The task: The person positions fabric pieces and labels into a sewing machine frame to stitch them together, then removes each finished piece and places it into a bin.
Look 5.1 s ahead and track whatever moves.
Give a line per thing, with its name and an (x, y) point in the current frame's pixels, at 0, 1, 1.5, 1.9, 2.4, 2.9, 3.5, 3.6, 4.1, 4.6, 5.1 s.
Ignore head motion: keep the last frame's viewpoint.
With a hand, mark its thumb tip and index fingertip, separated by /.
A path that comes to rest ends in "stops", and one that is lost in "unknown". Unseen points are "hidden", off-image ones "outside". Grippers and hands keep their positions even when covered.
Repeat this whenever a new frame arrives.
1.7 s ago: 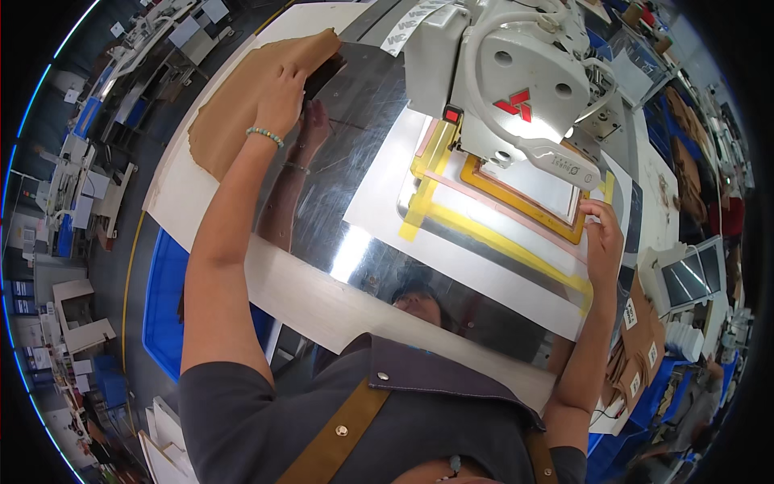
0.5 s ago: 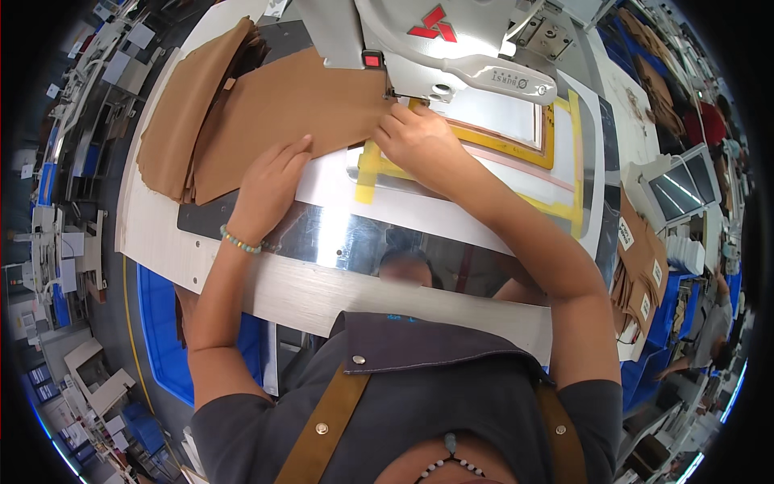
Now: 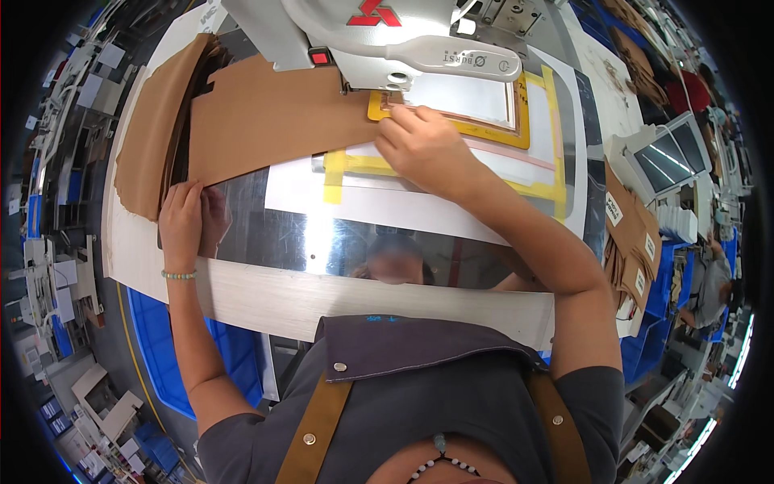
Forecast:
large brown fabric panel: (284, 119) (463, 98) (450, 96) (443, 95) (462, 99) (542, 119) stops
brown pocket piece with white label: hidden (624, 212) (624, 212) (624, 212) (624, 212) (612, 206) (553, 93) (503, 92) (440, 89) (432, 93) (455, 89)
left hand: (194, 196)/(196, 182) (320, 147)/(340, 117) (328, 145)/(339, 115) (330, 151)/(335, 120) (320, 148)/(332, 117) (315, 143)/(328, 111) (311, 148)/(326, 115) (320, 146)/(334, 110) (349, 106)/(359, 87) (353, 88)/(366, 72) (356, 88)/(359, 76)
right hand: (393, 148)/(397, 147) (534, 185)/(545, 155) (543, 184)/(547, 155) unknown

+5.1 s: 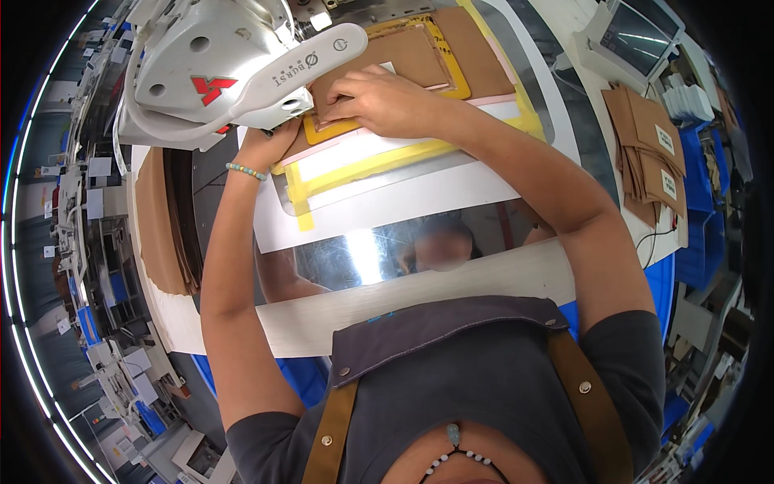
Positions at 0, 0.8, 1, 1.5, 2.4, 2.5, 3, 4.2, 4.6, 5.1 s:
brown pocket piece with white label: (381, 70) (385, 66) (383, 60) (384, 63) (386, 134) (387, 136) (393, 124) (378, 129) (351, 142) (317, 151)
left hand: (303, 112)/(301, 99) (297, 118)/(294, 96) (294, 115)/(296, 93) (295, 107)/(298, 87) (267, 145)/(274, 133) (266, 152)/(274, 139) (343, 162)/(360, 134) (356, 160)/(358, 128) (367, 159)/(366, 130) (358, 159)/(358, 130)
right hand: (354, 117)/(328, 121) (355, 112)/(332, 115) (350, 110)/(329, 112) (353, 111)/(332, 115) (356, 125)/(337, 127) (357, 128)/(338, 131) (473, 109)/(446, 94) (453, 112)/(425, 93) (424, 117)/(397, 104) (389, 125)/(364, 116)

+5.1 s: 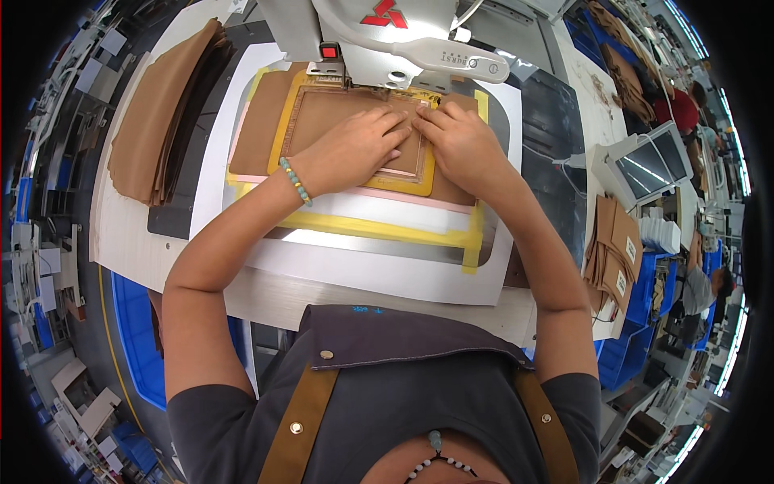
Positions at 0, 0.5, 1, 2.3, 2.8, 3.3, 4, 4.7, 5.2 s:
large brown fabric panel: (260, 123) (260, 123) (260, 123) (260, 123) (260, 123) (260, 123) (370, 104) (438, 108) (191, 165)
brown pocket piece with white label: (357, 128) (325, 127) (332, 125) (346, 90) (361, 78) (367, 86) (367, 86) (444, 94) (182, 154)
thin white strip: hidden hidden hidden hidden hidden (349, 135) (354, 139) (441, 141) (491, 170)
left hand: (393, 155)/(406, 131) (371, 139)/(383, 117) (334, 179)/(356, 156) (348, 149)/(372, 131) (357, 122)/(373, 104) (274, 77)/(280, 65) (273, 76)/(277, 66) (339, 75)/(337, 65) (118, 186)/(107, 184)
right hand: (435, 141)/(418, 122) (469, 165)/(453, 141) (404, 153)/(381, 133) (458, 142)/(444, 128) (462, 140)/(449, 125) (466, 136)/(455, 119) (384, 143)/(382, 136) (456, 143)/(461, 143) (476, 132)/(469, 123)

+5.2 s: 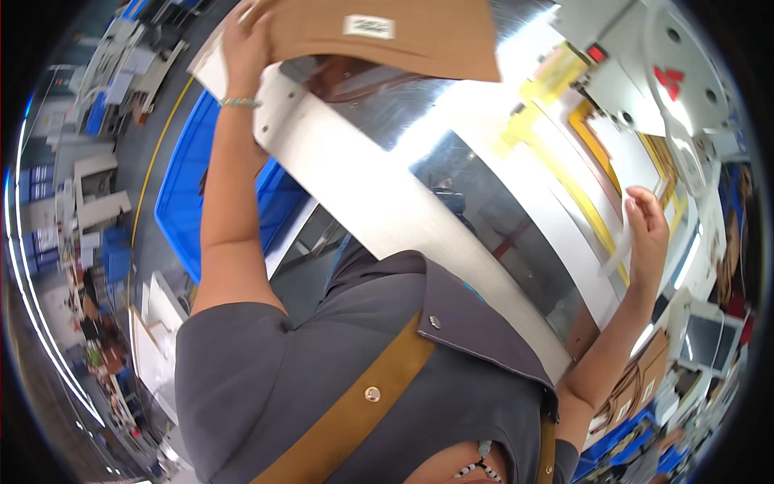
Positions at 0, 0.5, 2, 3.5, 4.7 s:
large brown fabric panel: (381, 36) (228, 188) hidden hidden hidden
brown pocket piece with white label: (370, 22) (228, 178) hidden hidden hidden
thin white strip: (622, 242) (619, 203) (614, 149) (606, 154) (615, 164)
left hand: (269, 14)/(256, 7) (201, 223)/(186, 220) (537, 147)/(553, 116) (544, 146)/(555, 116) outside
right hand: (629, 202)/(628, 190) (621, 198)/(618, 186) (637, 159)/(630, 153) (588, 121)/(576, 116) (662, 234)/(660, 225)

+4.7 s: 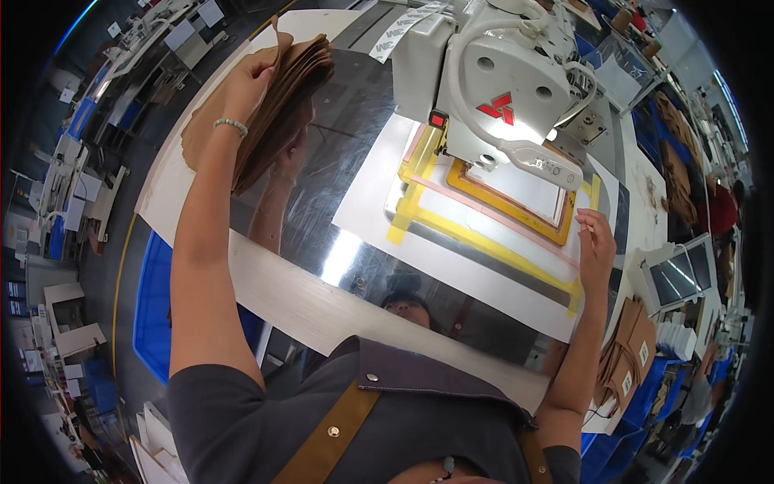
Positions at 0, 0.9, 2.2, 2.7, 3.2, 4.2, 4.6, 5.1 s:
large brown fabric panel: (233, 97) (347, 143) (519, 178) (516, 178) (509, 180) (577, 215) stops
brown pocket piece with white label: (639, 339) (639, 339) (639, 339) (639, 339) (639, 339) (641, 338) (638, 335) (635, 305)
left hand: (272, 69)/(273, 69) (273, 201)/(280, 189) (399, 187)/(420, 161) (394, 184)/(413, 165) (399, 191)/(418, 170) (393, 180)/(413, 163) (392, 182)/(412, 164) (396, 183)/(419, 164)
right hand: (584, 227)/(579, 220) (427, 192)/(423, 186) (558, 275)/(575, 255) (560, 278)/(574, 255) (566, 277)/(575, 255) (652, 355)/(654, 352) (637, 341)/(640, 345) (638, 319)/(640, 323)

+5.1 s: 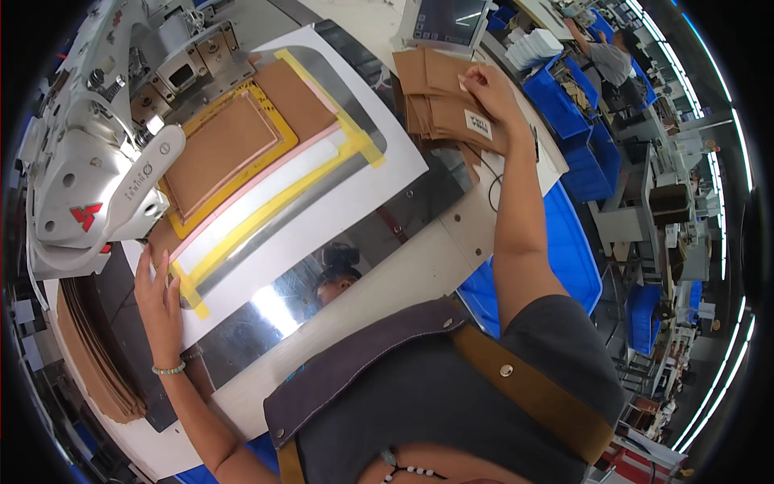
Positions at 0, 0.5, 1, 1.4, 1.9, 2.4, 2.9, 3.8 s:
brown pocket piece with white label: (443, 75) (361, 53) (207, 166) (208, 168) (226, 140) (225, 138) (225, 134) (232, 192)
left hand: (172, 279)/(164, 250) (155, 294)/(148, 265) (169, 242)/(165, 216) (174, 213)/(175, 189) (168, 217)/(162, 199) (164, 224)/(159, 198) (160, 226)/(153, 204) (154, 240)/(153, 224)
right hand: (459, 80)/(466, 79) (363, 55)/(366, 50) (204, 158)/(201, 160) (204, 158)/(200, 162) (208, 187)/(190, 204) (202, 189)/(185, 209) (200, 193)/(185, 207) (206, 196)/(189, 209)

